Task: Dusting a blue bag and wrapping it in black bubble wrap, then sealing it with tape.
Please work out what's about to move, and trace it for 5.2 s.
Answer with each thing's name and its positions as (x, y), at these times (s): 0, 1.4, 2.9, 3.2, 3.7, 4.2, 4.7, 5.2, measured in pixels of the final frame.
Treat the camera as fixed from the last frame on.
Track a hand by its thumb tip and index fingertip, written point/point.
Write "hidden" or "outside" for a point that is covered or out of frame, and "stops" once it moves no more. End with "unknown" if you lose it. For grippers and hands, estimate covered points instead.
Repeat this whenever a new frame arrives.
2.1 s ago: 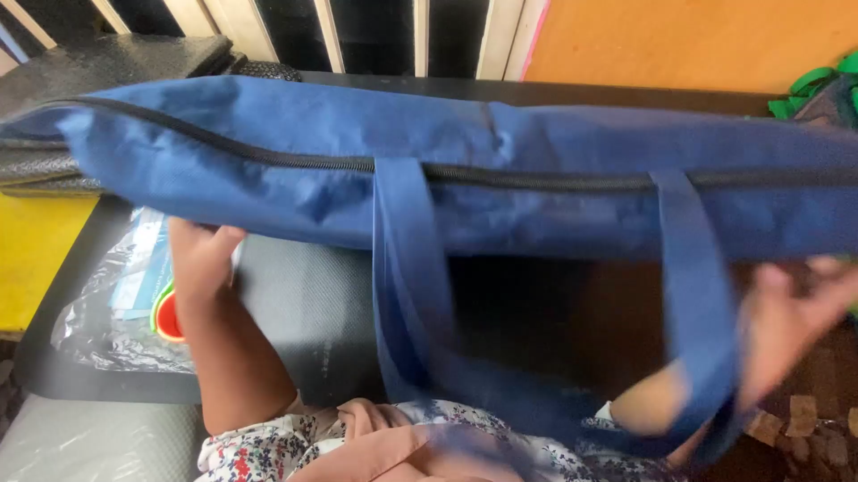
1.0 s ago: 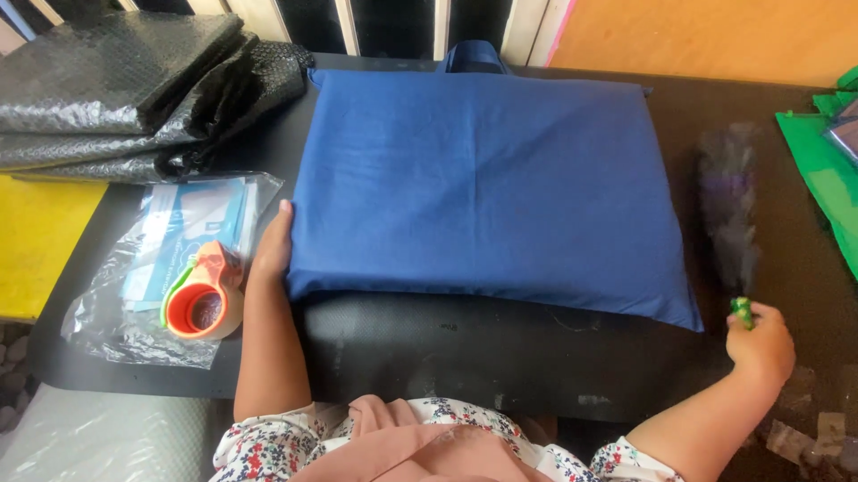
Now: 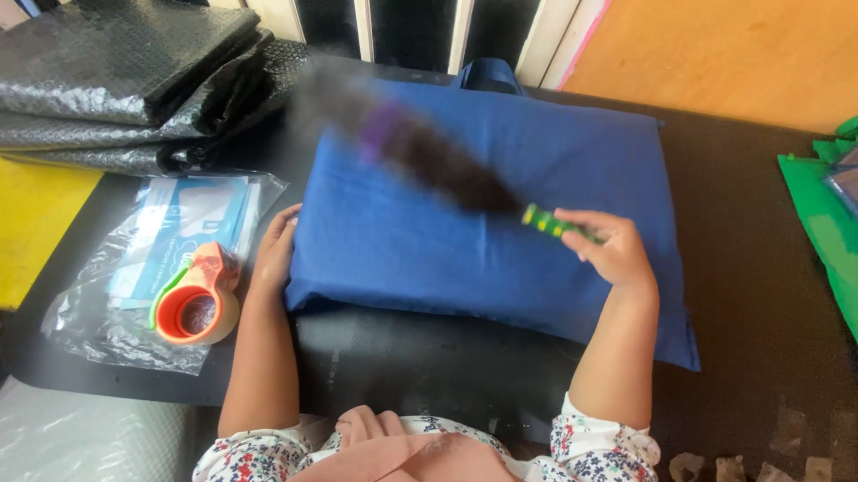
feather duster with green handle: (449, 167) (551, 200) (651, 144) (626, 265) (632, 214) (698, 194) (708, 208) (548, 112)
right hand: (563, 236)/(562, 214) (662, 259)/(663, 247) (754, 255)/(773, 241) (783, 294)/(766, 302) (791, 293)/(756, 287) (795, 317)/(776, 300) (819, 325)/(805, 315) (642, 128)/(652, 127)

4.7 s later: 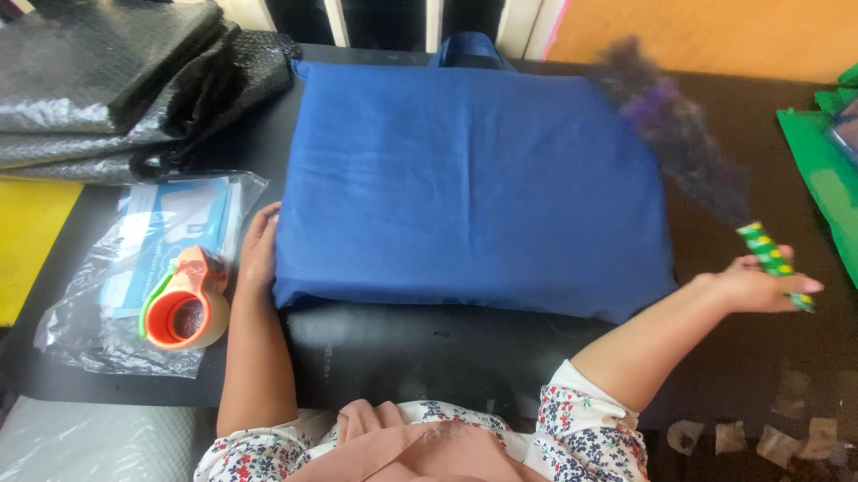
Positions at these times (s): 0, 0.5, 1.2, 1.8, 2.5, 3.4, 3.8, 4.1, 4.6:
feather duster with green handle: (704, 174) (519, 92) (592, 95) (531, 95) (329, 158) (319, 164) (329, 181) (553, 92) (686, 314)
left hand: (276, 219)/(283, 207) (278, 216)/(287, 205) (279, 217)/(285, 205) (259, 215)/(271, 205) (195, 229)/(251, 199) (196, 230)/(249, 202) (199, 227)/(246, 204) (204, 217)/(257, 200) (210, 211)/(260, 200)
right hand: (820, 287)/(807, 277) (616, 101)/(628, 99) (609, 114)/(624, 110) (571, 119)/(581, 116) (364, 249)/(361, 232) (350, 280)/(348, 262) (378, 246)/(380, 229) (585, 184)/(607, 165) (748, 401)/(726, 356)

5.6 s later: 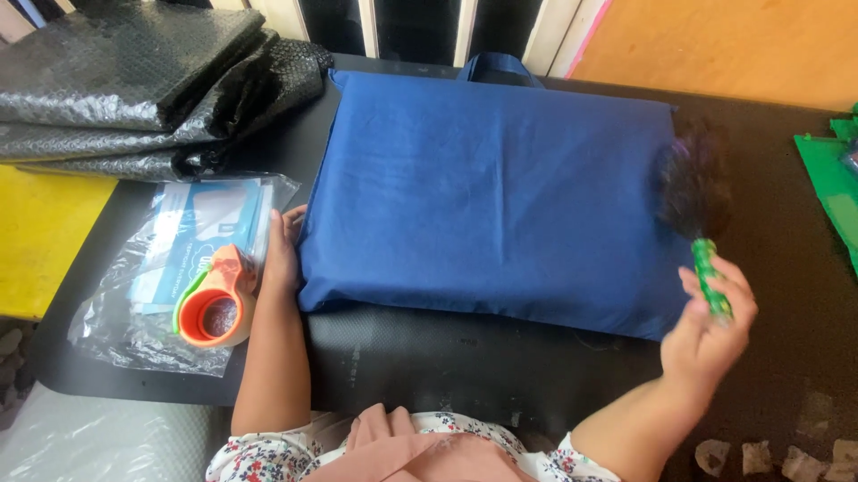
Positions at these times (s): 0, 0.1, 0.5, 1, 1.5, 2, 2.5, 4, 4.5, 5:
feather duster with green handle: (697, 214) (710, 267) (745, 300) (643, 336) (579, 323) (686, 372) (655, 344) (808, 364) stops
left hand: (273, 208)/(313, 208) (272, 209)/(312, 208) (274, 205)/(310, 206) (280, 209)/(312, 210) (281, 213)/(311, 214) (296, 214)/(317, 216) (280, 208)/(296, 209) (672, 280)/(671, 260) (240, 92)/(222, 68) (139, 98)/(133, 104)
right hand: (704, 300)/(714, 281) (731, 355)/(746, 336) outside (797, 358)/(798, 350) (745, 325)/(748, 307) outside (832, 386)/(821, 372) unknown

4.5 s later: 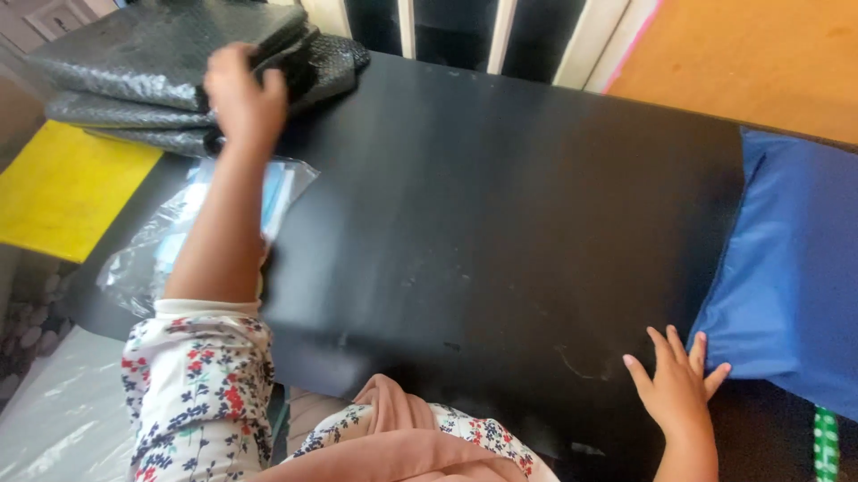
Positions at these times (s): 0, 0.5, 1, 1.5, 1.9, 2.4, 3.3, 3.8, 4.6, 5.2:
black bubble wrap sheet: (168, 51) (165, 39) (438, 101) (530, 258) (525, 265) (492, 240) (493, 198) (474, 195) (397, 191) (383, 191)
left hand: (272, 77)/(258, 53) (188, 76)/(182, 80) (296, 98)/(335, 100) (421, 168)/(449, 184) (435, 190)/(432, 159) (419, 159)/(408, 173) (499, 366)/(521, 297) (431, 320)/(440, 311) (214, 260)/(170, 248) (202, 278)/(171, 271)
right hand: (629, 356)/(651, 330) (635, 348)/(660, 331) (615, 317)/(643, 293) (641, 247)/(640, 248) (620, 306)/(636, 302) (592, 263)/(593, 267) (566, 256)/(569, 257) (574, 254)/(572, 261) (552, 266)/(559, 273) (497, 254)/(498, 230)

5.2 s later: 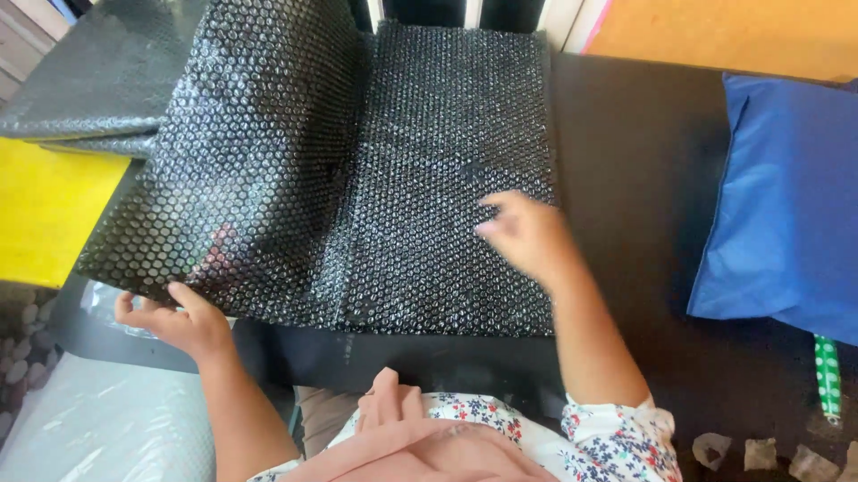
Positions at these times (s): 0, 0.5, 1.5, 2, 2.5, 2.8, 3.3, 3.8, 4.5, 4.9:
blue fabric bag: (791, 205) (791, 205) (791, 205) outside outside outside outside (825, 148) (503, 169) (501, 167)
black bubble wrap sheet: (355, 181) (373, 181) (459, 185) (484, 200) (532, 193) (491, 195) (473, 184) (473, 184) (453, 317) (463, 315)
left hand: (172, 295)/(135, 291) (189, 287)/(184, 269) (489, 275)/(491, 246) (609, 324)/(628, 249) (671, 351)/(703, 249) (664, 228)/(670, 223) (779, 287)/(720, 223) (517, 214)/(510, 192) (316, 202)/(303, 187) (312, 202)/(301, 187)
right hand: (482, 234)/(480, 209) (373, 250)/(394, 243) (734, 318)/(756, 270) outside outside (741, 329)/(742, 317) unknown

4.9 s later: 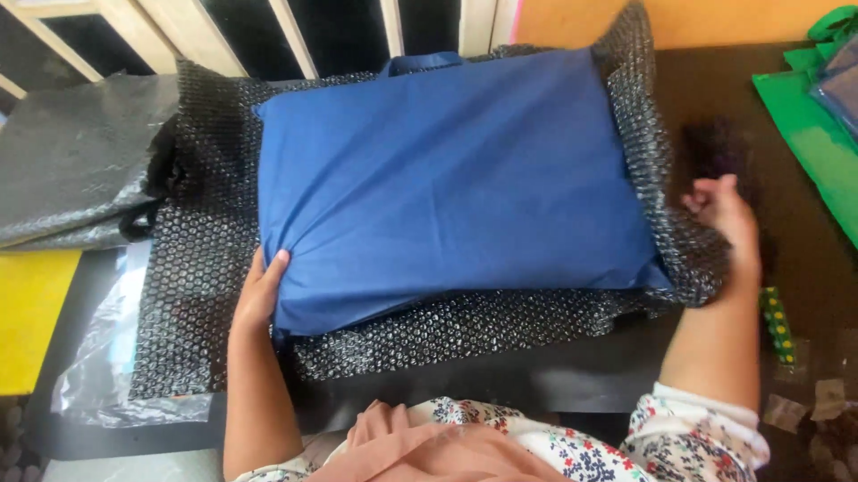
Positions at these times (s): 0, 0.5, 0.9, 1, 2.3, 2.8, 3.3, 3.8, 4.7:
blue fabric bag: (449, 185) (446, 177) (448, 188) (446, 189) (448, 190) (446, 186) (456, 187) (473, 180) (477, 178)
black bubble wrap sheet: (442, 325) (451, 327) hidden hidden (470, 333) (470, 333) (396, 343) (394, 344) (356, 212)
left hand: (283, 251)/(272, 238) (279, 249)/(262, 240) (282, 253)/(265, 241) (282, 254)/(265, 242) (261, 266)/(266, 283) (161, 302)/(114, 298) (150, 313)/(148, 311) (142, 316)/(142, 314) (402, 286)/(401, 281)
right hand: (711, 181)/(685, 199) (675, 169)/(666, 153) unknown

